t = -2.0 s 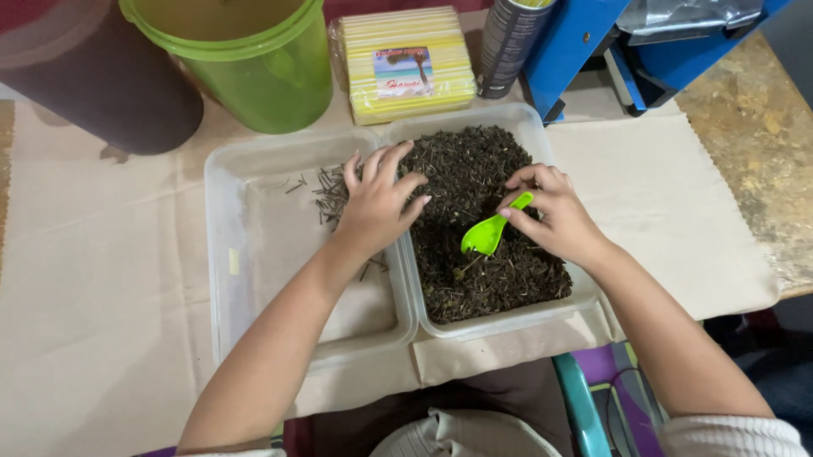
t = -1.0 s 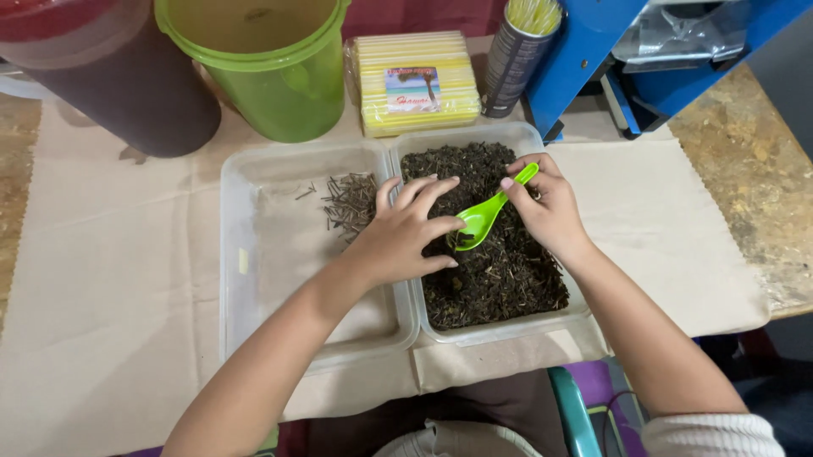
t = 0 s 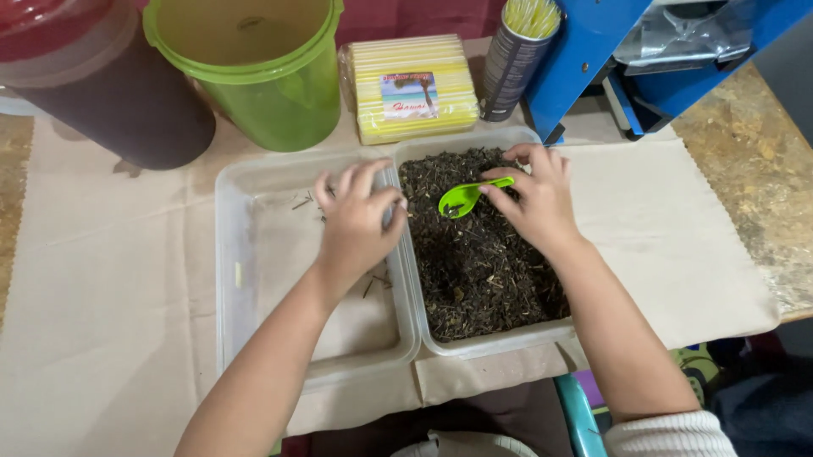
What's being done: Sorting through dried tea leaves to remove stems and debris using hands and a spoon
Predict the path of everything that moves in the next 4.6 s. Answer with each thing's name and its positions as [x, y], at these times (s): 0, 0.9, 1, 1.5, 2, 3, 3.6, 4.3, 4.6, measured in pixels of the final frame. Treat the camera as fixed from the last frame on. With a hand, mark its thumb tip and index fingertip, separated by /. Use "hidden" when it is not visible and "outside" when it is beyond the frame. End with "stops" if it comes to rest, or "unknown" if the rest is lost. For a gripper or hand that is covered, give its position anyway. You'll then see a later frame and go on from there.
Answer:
green plastic spoon: [469, 194] [488, 209] [490, 209] [493, 217] [487, 214] [482, 178] [476, 179] [504, 202] [498, 206]
left hand: [400, 206]/[400, 208] [418, 218]/[412, 191] [419, 218]/[413, 193] [420, 220]/[416, 203] [441, 245]/[448, 227] [363, 189]/[367, 172] [419, 216]/[410, 192] [421, 232]/[423, 206] [420, 232]/[421, 206]
right hand: [484, 186]/[488, 176] [492, 194]/[502, 193] [495, 192]/[504, 191] [498, 190]/[510, 196] [498, 180]/[501, 183] [498, 184]/[499, 175] [495, 184]/[500, 177] [511, 180]/[524, 185] [503, 183]/[521, 190]

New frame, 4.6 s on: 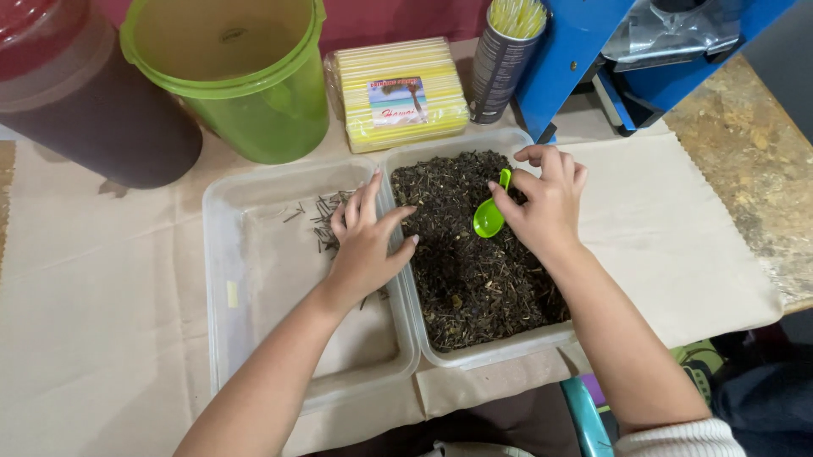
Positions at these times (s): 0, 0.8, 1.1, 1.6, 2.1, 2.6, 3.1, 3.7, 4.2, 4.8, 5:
green plastic spoon: [492, 211] [494, 210] [478, 216] [471, 223] [465, 226] [468, 226] [475, 218] [490, 212] [496, 213] [467, 185] [467, 184]
left hand: [414, 241]/[414, 215] [416, 241]/[416, 214] [423, 244]/[430, 224] [447, 271]/[457, 250] [448, 270]/[452, 263] [440, 259]/[445, 256] [408, 223]/[405, 230] [411, 226]/[402, 202] [411, 230]/[404, 207] stops
right hand: [495, 187]/[514, 193] [509, 175]/[512, 189] [496, 178]/[489, 192] [487, 181]/[480, 194] [479, 187]/[473, 200] [482, 186]/[474, 197] [491, 178]/[481, 187] [496, 197]/[503, 197] [504, 203]/[515, 204] [483, 180]/[484, 173] [480, 184]/[480, 173]

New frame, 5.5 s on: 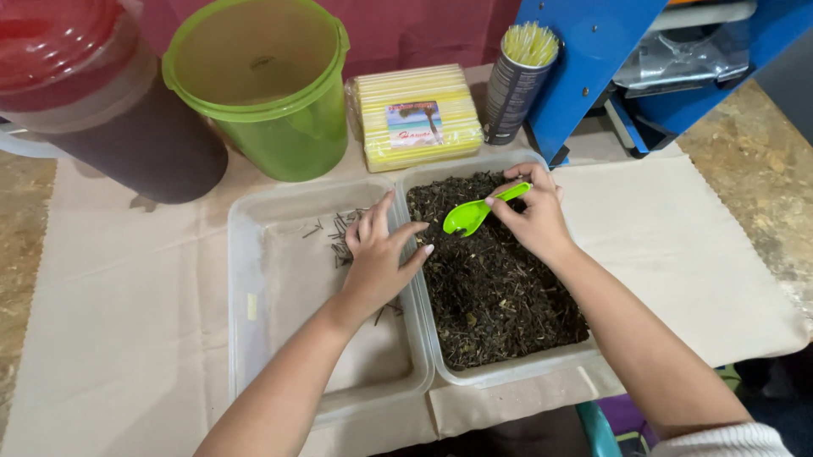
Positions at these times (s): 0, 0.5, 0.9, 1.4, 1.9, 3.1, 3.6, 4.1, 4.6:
green plastic spoon: [478, 211] [475, 220] [478, 224] [472, 234] [465, 232] [483, 212] [510, 206] [511, 224] [512, 258]
left hand: [429, 246]/[426, 228] [430, 248]/[432, 236] [430, 251]/[430, 239] [427, 250]/[426, 239] [427, 248]/[428, 239] [395, 222]/[390, 220] [432, 238]/[416, 212] [432, 239]/[428, 219] [428, 237]/[428, 220]
right hand: [489, 201]/[493, 199] [485, 210]/[490, 207] [486, 213]/[501, 218] [483, 216]/[500, 223] [472, 217]/[488, 222] [493, 208]/[500, 205] [520, 209]/[532, 206] [511, 232]/[515, 225] [513, 254]/[524, 255]

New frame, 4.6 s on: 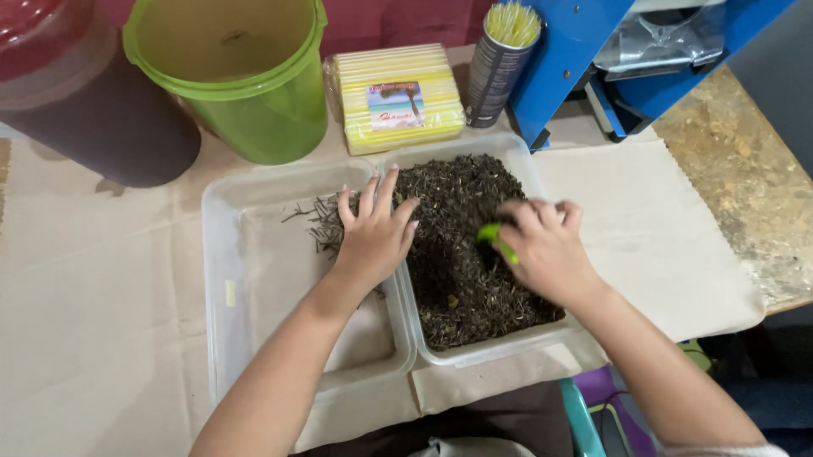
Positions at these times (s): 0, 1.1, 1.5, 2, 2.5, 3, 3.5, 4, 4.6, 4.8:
green plastic spoon: [497, 241] [465, 306] [501, 233] [474, 219] [476, 285] [479, 289] [472, 220] [470, 213] stops
left hand: [413, 221]/[413, 204] [413, 221]/[413, 209] [413, 222]/[411, 208] [413, 222]/[412, 209] [415, 223]/[414, 210] [416, 221]/[416, 210] [423, 219]/[435, 212] [446, 246]/[447, 225] [446, 243]/[445, 238] [429, 214]/[427, 213]
right hand: [497, 237]/[508, 238] [479, 303]/[485, 301] [517, 226]/[523, 228] [487, 226]/[492, 220] [490, 287]/[497, 283] [490, 284]/[495, 285] [484, 203]/[492, 208] [476, 199]/[483, 203] [478, 197]/[483, 202] [481, 193]/[483, 198]

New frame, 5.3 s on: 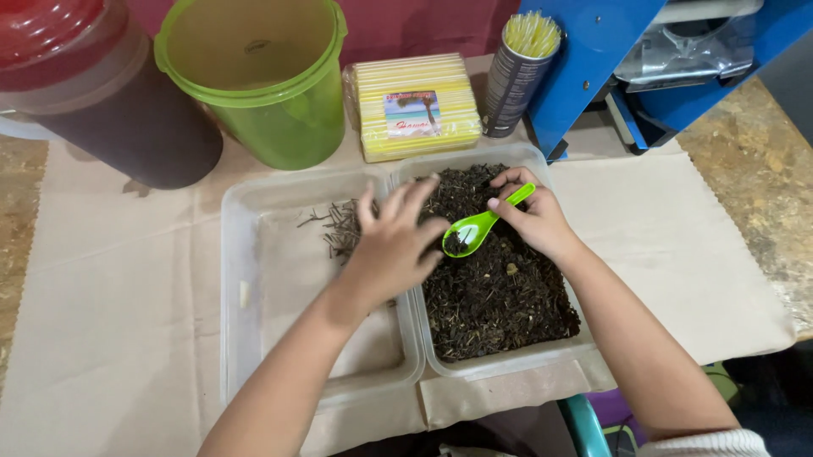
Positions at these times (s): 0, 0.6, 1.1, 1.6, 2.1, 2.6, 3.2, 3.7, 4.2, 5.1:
green plastic spoon: [481, 225] [480, 228] [481, 227] [483, 224] [483, 222] [480, 226] [482, 224] [484, 221] [486, 221] [504, 181]
left hand: [433, 255]/[446, 231] [460, 265]/[459, 261] [447, 232]/[450, 235] [359, 199]/[352, 205] [452, 261]/[455, 233] [457, 267]/[464, 254] [454, 264]/[454, 256] [450, 240]/[452, 238] [453, 256]/[454, 250] [430, 237]/[427, 216]
right hand: [490, 204]/[495, 208] [487, 209]/[491, 214] [488, 207]/[492, 212] [492, 203]/[494, 207] [490, 203]/[493, 208] [484, 208]/[489, 212] [489, 204]/[494, 211] [492, 200]/[495, 206] [495, 197]/[498, 204] [512, 180]/[522, 180]

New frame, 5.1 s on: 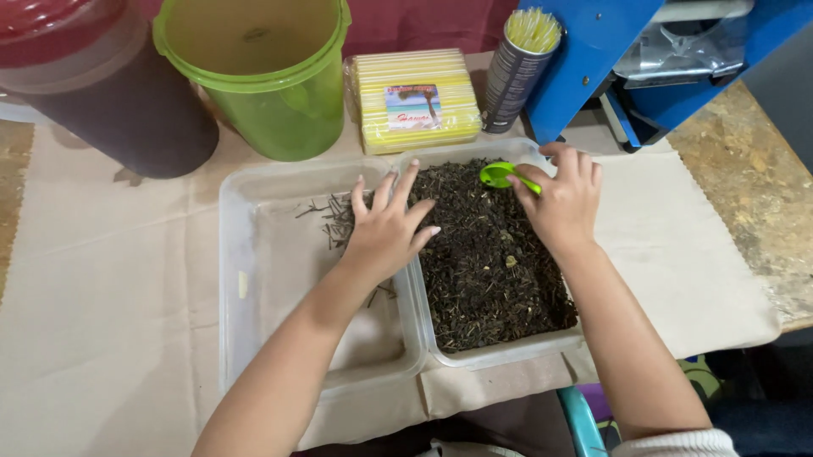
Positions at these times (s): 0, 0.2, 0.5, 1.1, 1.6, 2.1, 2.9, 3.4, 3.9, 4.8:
green plastic spoon: [506, 175] [503, 191] [527, 231] [497, 234] [452, 273] [472, 264] [470, 278] [467, 282] [470, 269] [485, 230]
left hand: [433, 229]/[429, 208] [430, 228]/[427, 207] [428, 228]/[425, 210] [427, 228]/[422, 212] [427, 225]/[421, 210] [429, 225]/[422, 210] [428, 227]/[423, 211] [429, 228]/[425, 212] [430, 225]/[426, 213] [451, 223]/[455, 218]
right hand: [513, 174]/[523, 174] [511, 195]/[515, 190] [523, 237]/[521, 233] [497, 235]/[503, 226] [460, 267]/[462, 261] [480, 248]/[487, 251] [471, 260]/[481, 262] [467, 259]/[480, 264] [474, 242]/[483, 250] [499, 220]/[504, 223]

